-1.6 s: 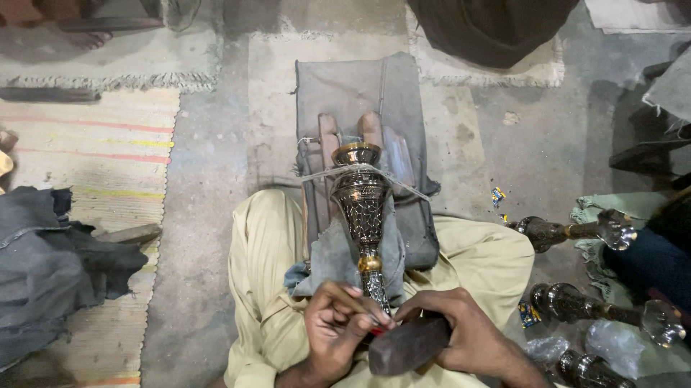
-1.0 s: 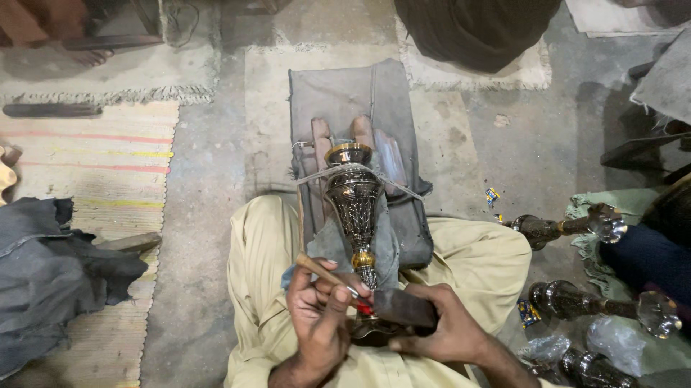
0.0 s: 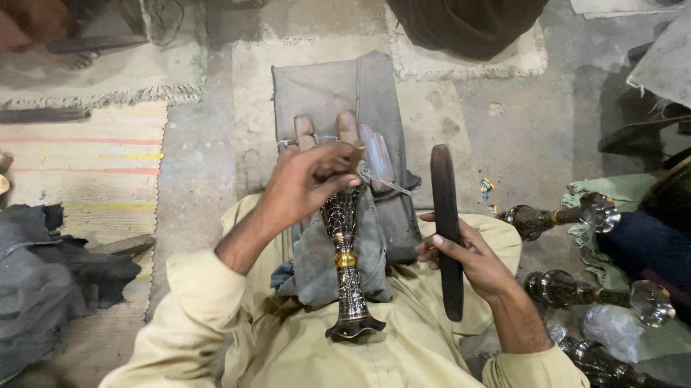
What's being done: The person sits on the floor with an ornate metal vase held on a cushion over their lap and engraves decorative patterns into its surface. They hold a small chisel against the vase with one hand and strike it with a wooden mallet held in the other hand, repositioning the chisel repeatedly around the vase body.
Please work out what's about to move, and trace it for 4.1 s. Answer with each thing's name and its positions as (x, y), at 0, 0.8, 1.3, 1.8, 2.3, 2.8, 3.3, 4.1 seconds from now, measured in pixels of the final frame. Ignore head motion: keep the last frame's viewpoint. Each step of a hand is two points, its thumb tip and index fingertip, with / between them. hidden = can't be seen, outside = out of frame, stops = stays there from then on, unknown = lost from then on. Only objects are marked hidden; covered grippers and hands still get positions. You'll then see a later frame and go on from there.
small chisel with brown handle: (352, 164) (383, 170) (383, 168) (384, 170) (379, 168) (372, 167) stops
dark wooden mallet stick: (447, 232) (463, 179) (469, 171) (471, 179) (475, 180) (471, 162) (469, 168) (502, 144)
left hand: (354, 183)/(355, 150) (378, 185)/(380, 163) (374, 184)/(381, 161) (374, 183)/(383, 159) (372, 185)/(380, 159) (364, 185)/(369, 157) (366, 185)/(371, 160) (357, 182)/(368, 156)
right hand: (437, 241)/(428, 225) (469, 184)/(476, 161) (463, 183)/(474, 165) (469, 186)/(481, 168) (480, 192)/(475, 162) (473, 173)/(472, 148) (468, 175)/(470, 150) (474, 170)/(485, 152)

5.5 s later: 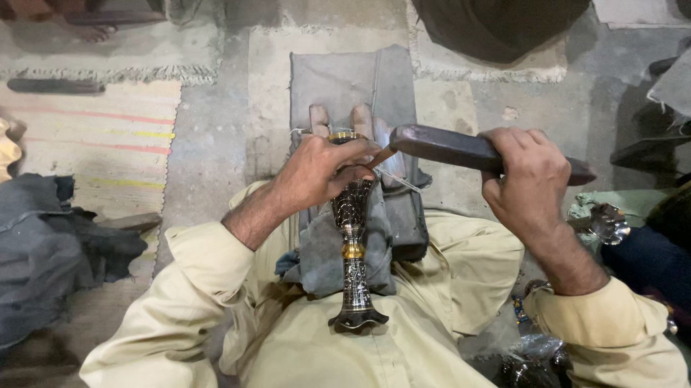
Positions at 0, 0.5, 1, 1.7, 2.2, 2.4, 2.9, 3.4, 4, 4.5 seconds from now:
small chisel with brown handle: (375, 162) (370, 158) (366, 159) (365, 160) (363, 158) (358, 160) (352, 160) (352, 163) (354, 163) (347, 158)
dark wooden mallet stick: (488, 154) (495, 151) (484, 146) (479, 144) (485, 133) (488, 143) (470, 133) (476, 135) (476, 135) (490, 131)
left hand: (369, 177)/(377, 151) (365, 175)/(370, 150) (362, 178)/(366, 151) (360, 178)/(364, 152) (356, 174)/(359, 147) (354, 175)/(359, 152) (347, 175)/(347, 152) (349, 177)/(349, 152) (346, 177)/(351, 153) (343, 174)/(345, 152)
right hand: (490, 165)/(484, 140) (491, 163)/(485, 135) (481, 148)/(476, 123) (481, 152)/(478, 127) (485, 146)/(488, 120) (483, 158)/(476, 125) (475, 142)/(465, 118) (467, 142)/(459, 116) (471, 143)/(466, 117) (481, 141)/(466, 117)

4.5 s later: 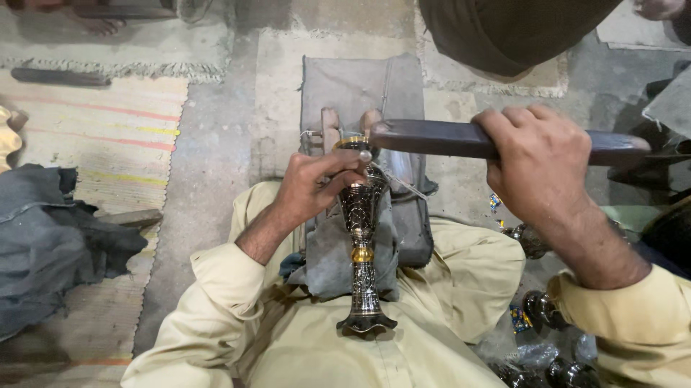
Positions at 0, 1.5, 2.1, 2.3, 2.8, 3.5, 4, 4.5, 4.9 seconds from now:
small chisel with brown handle: (363, 163) (352, 168) (339, 166) (337, 167) (339, 171) (339, 172) (306, 159) (374, 157) (395, 169)
dark wooden mallet stick: (507, 142) (490, 129) (494, 123) (445, 110) (484, 107) (483, 110) (474, 135) (455, 223) (520, 184)
left hand: (357, 178)/(362, 157) (349, 181)/(352, 155) (338, 178)/(338, 156) (338, 179)/(334, 159) (340, 178)/(337, 163) (338, 179)/(338, 165) (317, 167)/(308, 149) (374, 175)/(377, 143) (386, 183)/(394, 160)
right hand: (497, 151)/(484, 127) (472, 131)/(462, 113) (473, 131)/(460, 111) (461, 125)/(451, 97) (450, 116)/(441, 101) (447, 117)/(440, 107) (464, 143)/(455, 129) (444, 237)/(439, 218) (483, 204)/(509, 182)

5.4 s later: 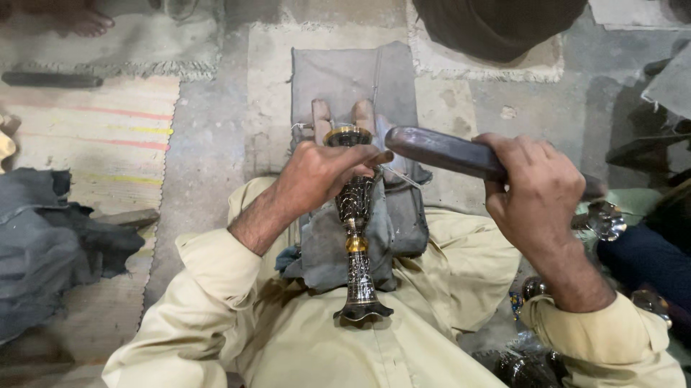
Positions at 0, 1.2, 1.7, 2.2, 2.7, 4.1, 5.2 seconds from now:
small chisel with brown handle: (377, 162) (360, 167) (347, 167) (334, 167) hidden (398, 151) (395, 151)
dark wooden mallet stick: (489, 163) (470, 148) (452, 137) (453, 123) (439, 113) (462, 169) (485, 138)
left hand: (363, 170)/(377, 151) (345, 168)/(353, 154) (333, 168)/(340, 152) (328, 170)/(330, 156) (319, 173)/(321, 158) (389, 170)/(397, 140) (382, 171)/(391, 145)
right hand: (492, 171)/(488, 145) (481, 151)/(478, 127) (467, 134)/(459, 118) (443, 118)/(439, 101) (417, 111)/(412, 98) (452, 192)/(463, 180) (482, 162)/(492, 143)

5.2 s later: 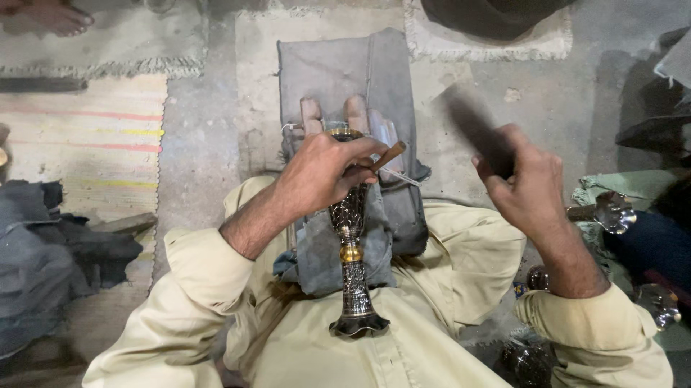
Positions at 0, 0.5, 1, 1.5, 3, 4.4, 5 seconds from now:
small chisel with brown handle: (387, 157) (382, 157) (375, 156) (365, 157) (339, 164) (390, 354) (326, 159)
dark wooden mallet stick: (484, 138) (492, 128) (484, 118) (474, 125) (477, 114) (378, 231) (448, 223)
left hand: (374, 179)/(381, 151) (368, 180)/(374, 151) (363, 181)/(370, 148) (356, 181)/(361, 148) (336, 182)/(337, 156) (395, 354)/(398, 345) (333, 179)/(329, 147)
right hand: (480, 163)/(491, 143) (482, 160)/(493, 141) (479, 153)/(486, 132) (479, 144)/(484, 117) (464, 116)/(448, 100) (350, 261)/(360, 235) (434, 225)/(425, 212)

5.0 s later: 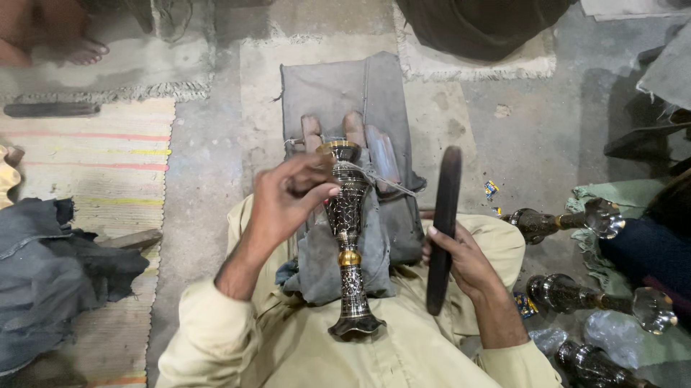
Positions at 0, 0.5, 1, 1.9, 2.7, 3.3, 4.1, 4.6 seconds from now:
small chisel with brown handle: (326, 169) (366, 162) (365, 162) (356, 164) (342, 169) (332, 169) (303, 174) (335, 295)
dark wooden mallet stick: (444, 230) (468, 157) (465, 122) (466, 140) (458, 129) (447, 116) (437, 121) (398, 253)
left hand: (333, 188)/(328, 158) (359, 182)/(365, 151) (358, 183)/(365, 150) (351, 187)/(354, 153) (337, 187)/(339, 156) (329, 188)/(326, 159) (307, 184)/(298, 164) (340, 302)/(335, 285)
right hand: (430, 232)/(422, 220) (449, 192)/(458, 172) (464, 156)/(466, 131) (465, 148)/(458, 124) (454, 135)/(448, 110) (439, 122)/(426, 103) (429, 128)/(413, 114) (388, 314)/(385, 268)

